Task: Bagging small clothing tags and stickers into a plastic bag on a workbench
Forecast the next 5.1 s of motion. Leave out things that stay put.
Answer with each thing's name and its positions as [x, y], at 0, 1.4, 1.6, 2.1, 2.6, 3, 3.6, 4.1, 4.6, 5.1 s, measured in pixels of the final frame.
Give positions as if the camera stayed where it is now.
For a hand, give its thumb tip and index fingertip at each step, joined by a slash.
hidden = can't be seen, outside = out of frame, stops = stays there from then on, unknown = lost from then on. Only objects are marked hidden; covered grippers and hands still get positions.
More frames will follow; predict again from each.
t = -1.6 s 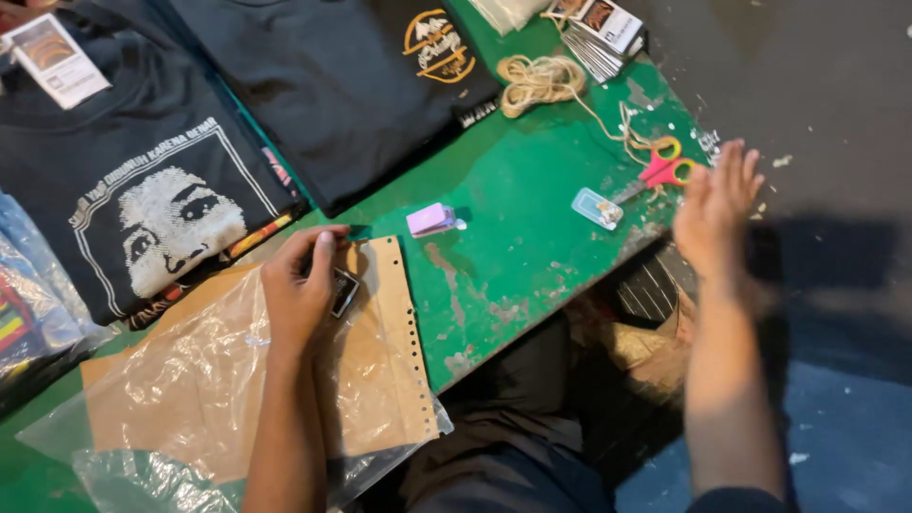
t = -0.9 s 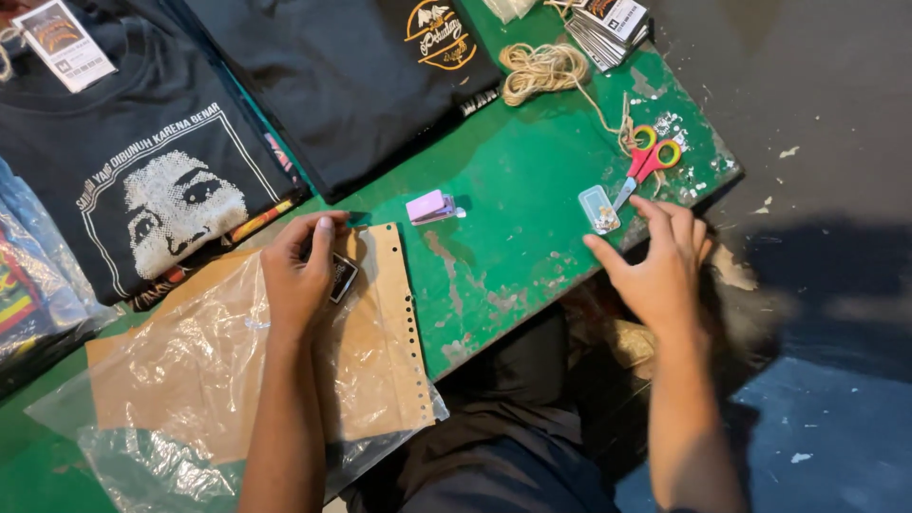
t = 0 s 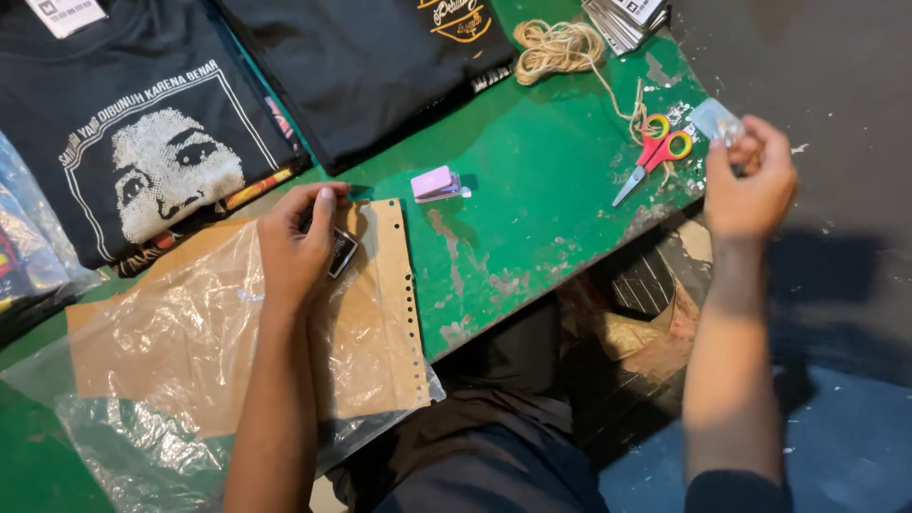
small pink hole punch: [435, 184] [435, 184] [435, 184] [435, 184] [427, 184] [414, 165] [379, 165] [369, 187] [371, 193] [369, 194]
translucent blue plastic lid: [715, 123] [684, 87] [525, 180] [472, 201] [451, 202] stops
black and white clothing tag: [341, 252] [340, 256] [341, 257] [336, 258] [339, 252] [331, 240] [319, 222] [322, 240] stops
left hand: [325, 191]/[346, 191] [323, 192]/[344, 192] [329, 193]/[345, 188] [321, 189]/[340, 189] [319, 190]/[339, 189] [333, 200]/[337, 182] [346, 207]/[325, 171] [334, 197]/[321, 183] [337, 200]/[324, 196] [332, 197]/[329, 189]
right hand: [719, 142]/[746, 119] [711, 101]/[711, 94] [554, 174]/[551, 170] [467, 209]/[468, 184] [439, 193]/[438, 169] [432, 151]/[428, 162] [389, 149]/[382, 166] [387, 170]/[377, 173] [392, 174]/[384, 176] [384, 173]/[376, 177]

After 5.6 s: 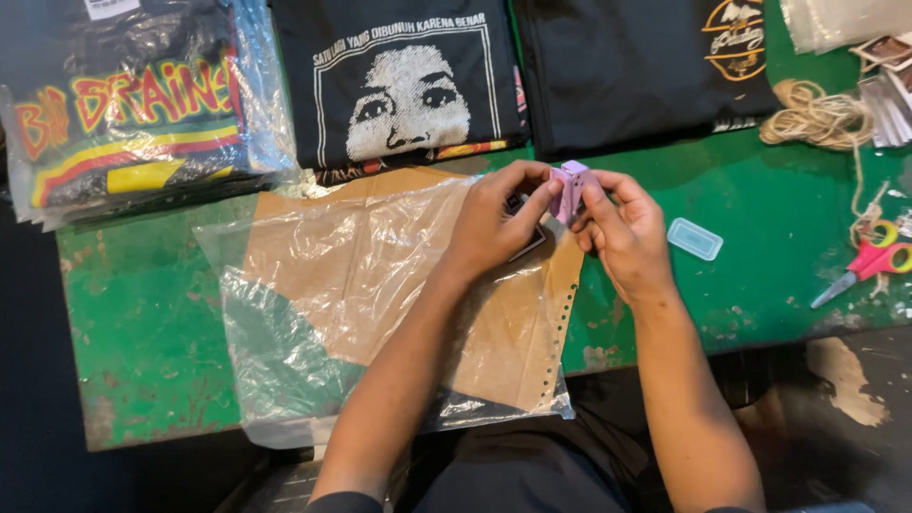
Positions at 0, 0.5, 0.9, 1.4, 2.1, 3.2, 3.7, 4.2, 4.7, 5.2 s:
small pink hole punch: [567, 192] [647, 214] [670, 202] [686, 213] [595, 198] [574, 203] stops
black and white clothing tag: [526, 232] [520, 236] [518, 238] [518, 231] hidden [523, 245] stops
left hand: [558, 189]/[558, 178] [525, 166]/[538, 169] [516, 168]/[530, 170] [516, 180]/[532, 171] [564, 207]/[571, 173] [553, 201]/[551, 193] [552, 206]/[541, 203] [527, 207]/[522, 217] [544, 199]/[534, 212] [548, 203]/[541, 204]
right hand: [589, 189]/[583, 179] [645, 220]/[665, 203] [671, 208]/[694, 196] [719, 200]/[700, 196] [621, 199]/[617, 186] [592, 207]/[606, 194] [585, 209]/[595, 197] [600, 206]/[605, 195] stops

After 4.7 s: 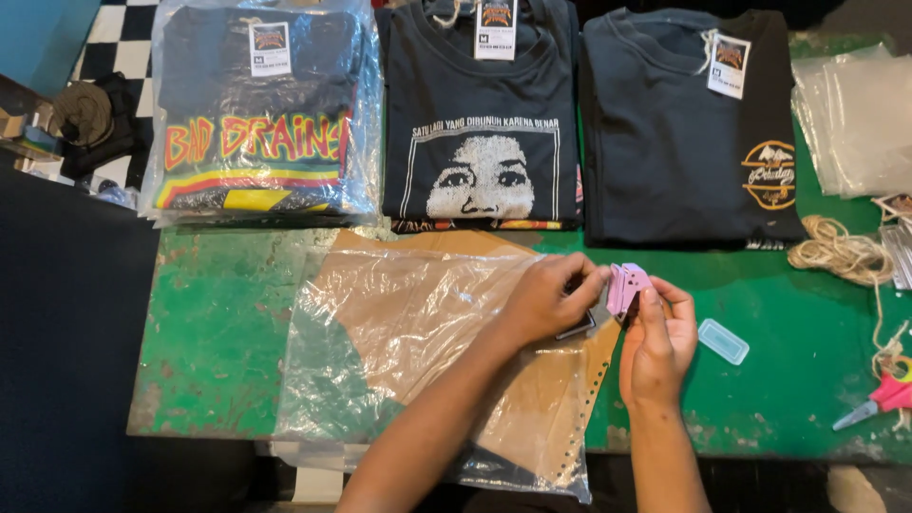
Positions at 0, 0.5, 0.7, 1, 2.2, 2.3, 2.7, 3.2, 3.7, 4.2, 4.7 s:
small pink hole punch: [627, 288] [624, 288] [623, 286] [628, 286] [686, 293] [710, 315] [710, 354] [716, 358] [709, 362] [706, 345] [602, 269]
black and white clothing tag: [579, 319] [580, 318] [579, 322] [576, 325] [564, 294] [563, 294] [568, 315] [595, 319] [622, 324] [614, 322] [603, 316]
left hand: [604, 276]/[591, 286] [606, 280]/[599, 280] [607, 278]/[602, 278] [603, 269]/[603, 272] [567, 222]/[575, 230] [563, 220]/[569, 230] [605, 253]/[594, 259] [622, 292]/[642, 280] [657, 300]/[673, 300] [608, 296]/[652, 289] [620, 279]/[627, 266]
right hand: [651, 289]/[654, 281] [648, 288]/[653, 280] [647, 286]/[652, 278] [654, 287]/[654, 280] [714, 285]/[696, 285] [739, 311]/[722, 308] [746, 356]/[738, 346] [751, 358]/[746, 347] [742, 363]/[738, 350] [735, 354]/[734, 345] [643, 302]/[639, 297]

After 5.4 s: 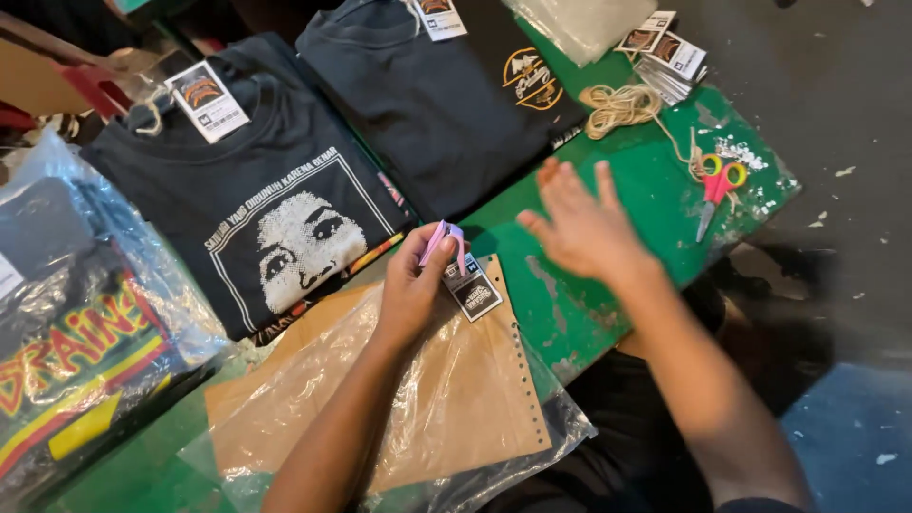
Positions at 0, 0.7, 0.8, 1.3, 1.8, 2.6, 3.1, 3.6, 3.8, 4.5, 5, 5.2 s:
small pink hole punch: [443, 247] [447, 246] [448, 244] [503, 246] [560, 247] [563, 248] [605, 240] [521, 274] [514, 275] [528, 263] [514, 247] [514, 247]
black and white clothing tag: [472, 291] [473, 291] [473, 289] [499, 294] [526, 291] [513, 286] [481, 284] [466, 288] [456, 290] [449, 308] [444, 320] [444, 322]
left hand: [454, 241]/[457, 227] [458, 241]/[459, 226] [458, 242]/[458, 225] [522, 262]/[511, 231] [565, 272]/[566, 225] [513, 227]/[530, 213] [469, 252]/[486, 236] [443, 277]/[460, 264] [431, 286]/[451, 277] [433, 317]/[447, 270] [439, 315]/[436, 311] [441, 321]/[439, 310]
right hand: [520, 217]/[540, 177] [588, 204]/[597, 170] [625, 189]/[648, 161] [567, 251]/[558, 219] [565, 264]/[568, 234] [555, 260]/[568, 238] [613, 244]/[613, 233] [527, 286]/[536, 259] [521, 286]/[529, 262] [519, 269]/[531, 246] [482, 307]/[477, 291] [467, 308]/[463, 301]

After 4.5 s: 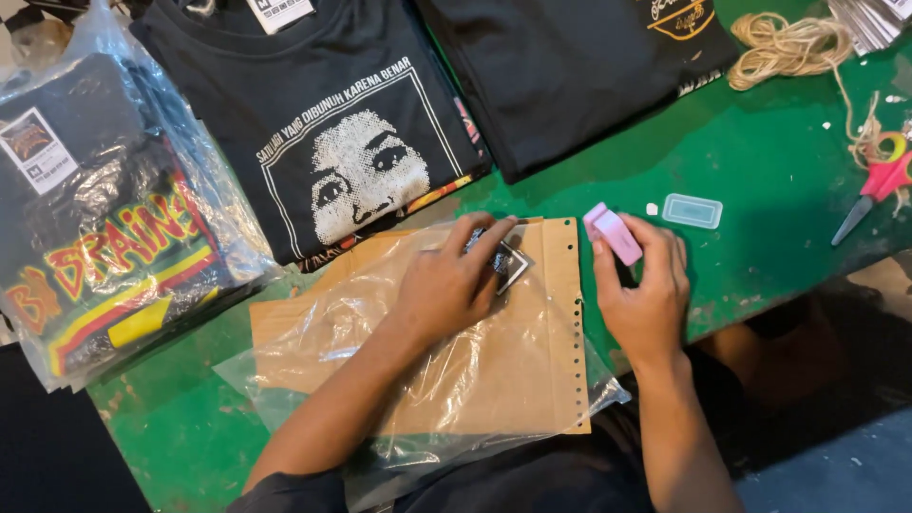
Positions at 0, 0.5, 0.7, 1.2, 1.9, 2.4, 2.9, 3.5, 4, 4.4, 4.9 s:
small pink hole punch: [613, 235] [600, 213] [600, 213] [600, 213] [600, 213] [608, 206] [600, 199] [617, 209] stops
black and white clothing tag: [506, 264] [497, 276] [497, 278] [510, 261] [528, 271] stops
left hand: [489, 275]/[514, 226] [495, 274]/[493, 269] [497, 280]/[497, 269] [483, 255]/[518, 234] [557, 213]/[582, 199] [597, 217]/[613, 198] [593, 209]/[599, 165] [606, 220]/[618, 181] [603, 214]/[609, 183] [604, 217]/[607, 187] [605, 216]/[609, 196]
right hand: [599, 241]/[622, 216] [547, 275]/[546, 257] [529, 275]/[527, 265] [652, 226]/[658, 224] [826, 154]/[828, 174] [860, 116]/[861, 138] [602, 222]/[621, 168] [616, 223]/[632, 183] [606, 244]/[613, 204] [616, 234]/[621, 225] [621, 226]/[630, 232]

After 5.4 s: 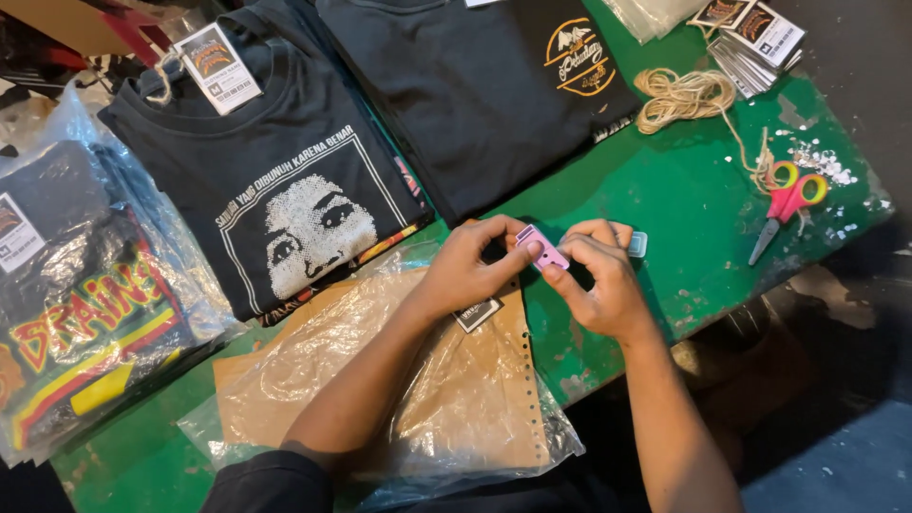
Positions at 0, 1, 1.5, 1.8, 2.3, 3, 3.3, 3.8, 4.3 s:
small pink hole punch: [542, 249] [538, 251] [540, 251] [540, 258] [535, 243] [527, 235] [525, 241] [685, 218] [629, 240]
left hand: [537, 252]/[533, 242] [535, 250]/[532, 242] [533, 254]/[531, 244] [537, 258]/[540, 242] [519, 254]/[537, 214] [526, 256]/[530, 208] [524, 261]/[524, 222] [497, 209]/[517, 205] [526, 234]/[534, 223]
right hand: [541, 269]/[562, 273] [536, 271]/[558, 270] [535, 275]/[560, 272] [535, 291]/[561, 267] [526, 272]/[565, 230] [530, 258]/[558, 203] [530, 268]/[549, 219] [680, 237]/[720, 208] [639, 254]/[644, 225]

